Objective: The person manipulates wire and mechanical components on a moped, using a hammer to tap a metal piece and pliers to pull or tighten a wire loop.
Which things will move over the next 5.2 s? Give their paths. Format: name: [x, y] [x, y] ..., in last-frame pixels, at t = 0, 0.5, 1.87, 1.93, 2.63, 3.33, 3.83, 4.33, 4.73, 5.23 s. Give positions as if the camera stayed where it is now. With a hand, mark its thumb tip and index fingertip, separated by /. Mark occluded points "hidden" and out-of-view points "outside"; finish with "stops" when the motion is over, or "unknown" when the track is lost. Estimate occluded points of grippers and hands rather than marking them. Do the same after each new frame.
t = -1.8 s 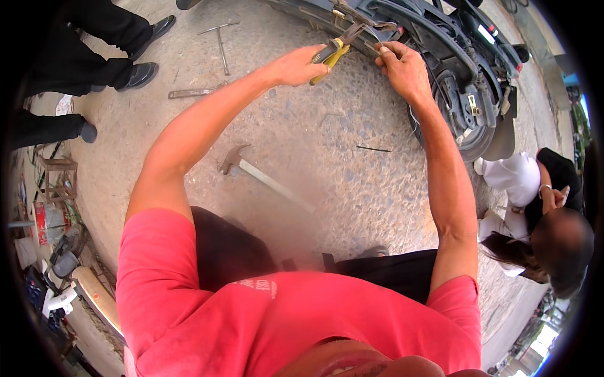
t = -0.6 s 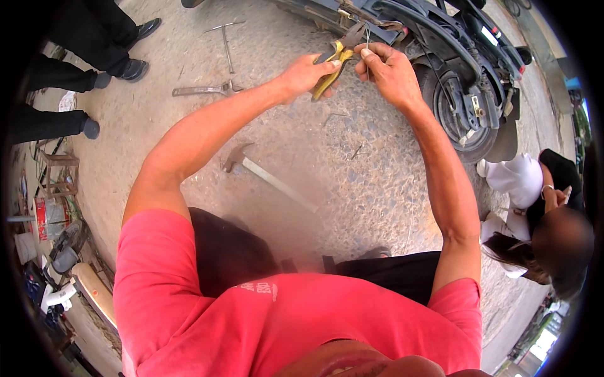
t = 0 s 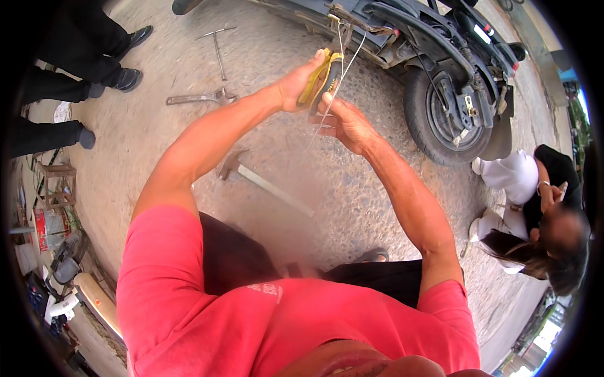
yellow-handled pliers: [329, 64] [330, 59] [338, 57] [339, 57] [336, 68] [337, 60] [340, 59] [354, 54] [359, 56] [354, 65]
thin metal wire: [347, 68] [348, 68] [321, 76] [322, 75] [308, 55] [354, 59] [354, 59] [367, 47] [373, 41] [368, 38]
left hand: [321, 49]/[343, 66] [323, 48]/[339, 60] [364, 73]/[352, 72] [363, 70]/[354, 73] [345, 58]/[355, 76] [328, 52]/[333, 59] outside outside/[331, 1] [360, 65]/[352, 66] [370, 54]/[362, 58]
right hand: [328, 94]/[320, 96] [320, 93]/[313, 92] [323, 86]/[334, 79] [326, 85]/[339, 79] [341, 90]/[312, 93] [320, 85]/[321, 94] [335, 83]/[338, 87] [359, 83]/[365, 77] [359, 79]/[369, 75] [352, 103]/[354, 88]

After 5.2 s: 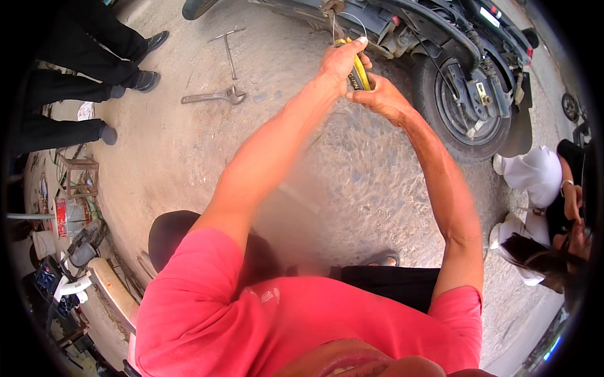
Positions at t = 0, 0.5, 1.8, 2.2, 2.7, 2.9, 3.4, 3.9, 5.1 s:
yellow-handled pliers: [351, 55] [334, 58] [333, 65] [346, 51] [340, 59] [336, 57] [330, 44] [322, 64] [318, 62]
thin metal wire: [362, 26] [342, 28] [338, 80] [343, 81] [381, 68] [375, 70] [347, 63] [342, 75] [341, 35]
left hand: [366, 41]/[360, 47] [341, 43]/[339, 56] [336, 33]/[349, 48] [356, 39]/[354, 46] [360, 41]/[359, 50] [354, 33]/[351, 48] [348, 37]/[332, 44] [343, 43]/[340, 47] [338, 38]/[344, 45]
right hand: [349, 93]/[355, 79] [336, 86]/[325, 88] [350, 79]/[328, 102] [348, 78]/[352, 83] [345, 64]/[326, 78] [342, 76]/[339, 67] [324, 71]/[326, 63] [333, 65]/[306, 70] [327, 69]/[300, 83]

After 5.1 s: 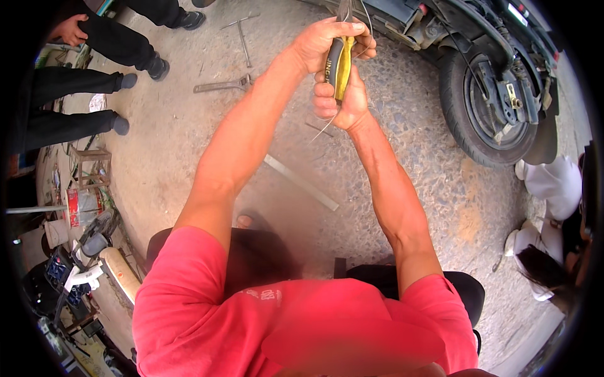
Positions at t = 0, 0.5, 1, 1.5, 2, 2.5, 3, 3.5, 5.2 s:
yellow-handled pliers: [341, 51] [352, 50] [358, 41] [352, 50] [356, 44] [359, 42] [355, 49] [352, 50] [365, 36]
thin metal wire: [366, 23] [366, 17] [387, 19] [373, 33] [382, 35] [386, 37] [377, 41] [381, 33] [367, 17]
left hand: [363, 25]/[369, 34] [374, 27]/[369, 32] [378, 32]/[357, 38] [366, 34]/[374, 41] [358, 29]/[378, 37] [364, 24]/[380, 42] [362, 27]/[373, 38] [358, 34]/[370, 39] [388, 39]/[356, 34]
right hand: [350, 59]/[320, 73] [338, 85]/[351, 69] [345, 68]/[337, 79] [356, 62]/[334, 76] [348, 68]/[362, 53] [346, 68]/[354, 59] [356, 57]/[340, 59] [345, 67]/[340, 64] [351, 63]/[349, 72]

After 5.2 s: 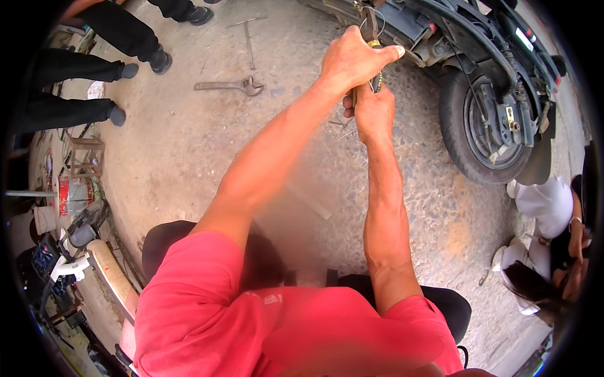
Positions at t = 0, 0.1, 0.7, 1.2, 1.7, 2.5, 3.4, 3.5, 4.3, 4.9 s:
yellow-handled pliers: [372, 49] [362, 51] [358, 67] [362, 86] [298, 134] [362, 97] [349, 61] [350, 62] [347, 61] [328, 56]
thin metal wire: [376, 30] [366, 75] [353, 66] [348, 74] [284, 136] [141, 196] hidden hidden hidden hidden
left hand: [394, 54]/[362, 46] [387, 57]/[354, 42] [376, 80]/[366, 65] [342, 74]/[336, 70] [251, 111]/[242, 122] [163, 200]/[160, 203] [370, 68]/[372, 75] [370, 69]/[373, 75] [360, 63]/[370, 71] [343, 51]/[356, 59]
right hand: [356, 75]/[352, 84] [354, 71]/[343, 80] [363, 88]/[341, 98] [355, 104]/[339, 104] [306, 133]/[302, 135] [376, 102]/[378, 107] [323, 98]/[339, 98] [329, 99]/[344, 102] [347, 81]/[355, 94] [312, 85]/[298, 82]

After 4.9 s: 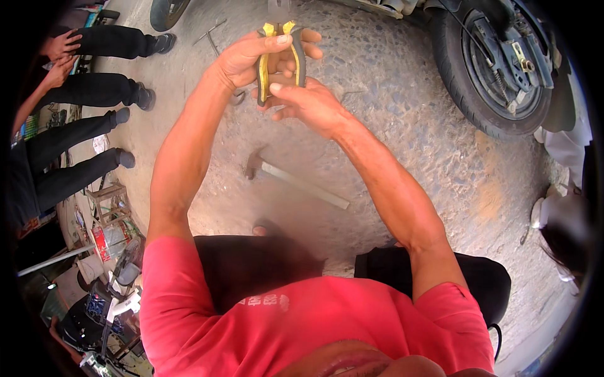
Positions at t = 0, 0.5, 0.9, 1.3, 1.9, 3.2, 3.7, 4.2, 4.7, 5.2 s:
yellow-handled pliers: [280, 47] [283, 44] [282, 42] [282, 39] [282, 41] [293, 41] [284, 44] [286, 43] [287, 59] [235, 112]
left hand: [289, 38]/[315, 38] [288, 39]/[316, 34] [286, 40]/[316, 34] [286, 33]/[314, 33] [295, 28]/[311, 36] [304, 14]/[323, 34] [289, 28]/[316, 34] [307, 26]/[318, 39] [301, 53]/[316, 59] [241, 122]/[238, 118]
right hand: [274, 86]/[263, 85] [274, 82]/[261, 68] [275, 84]/[262, 66] [284, 73]/[253, 66] [281, 59]/[252, 71] [297, 61]/[268, 68] [286, 73]/[258, 74] [286, 57]/[265, 70] [276, 92]/[268, 96] [282, 176]/[288, 163]

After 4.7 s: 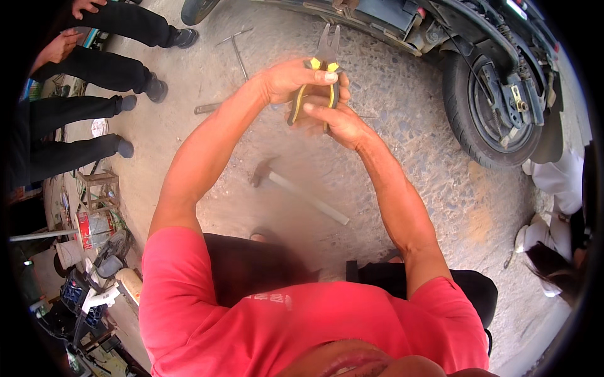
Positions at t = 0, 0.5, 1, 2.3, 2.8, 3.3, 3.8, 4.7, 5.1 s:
yellow-handled pliers: [321, 77] [249, 119] [255, 116] [246, 120] [313, 99] [381, 61] [382, 63] stops
moped side kickstand: hidden outside outside [397, 3] [393, 4] [389, 2] [390, 6] [383, 5] [400, 15]
left hand: [339, 75]/[346, 82] [254, 131]/[251, 126] [252, 126]/[250, 123] [245, 133]/[243, 128] [323, 102]/[318, 102] [397, 60]/[388, 60] [403, 57]/[401, 63] [400, 60]/[401, 68] [401, 62]/[402, 69]
right hand: [306, 106]/[295, 108] [290, 187]/[297, 176] outside [404, 12]/[408, 6] [408, 13]/[408, 4] [401, 6]/[408, 4] [400, 6]/[407, 3] [399, 7]/[404, 0] [401, 113]/[426, 90]

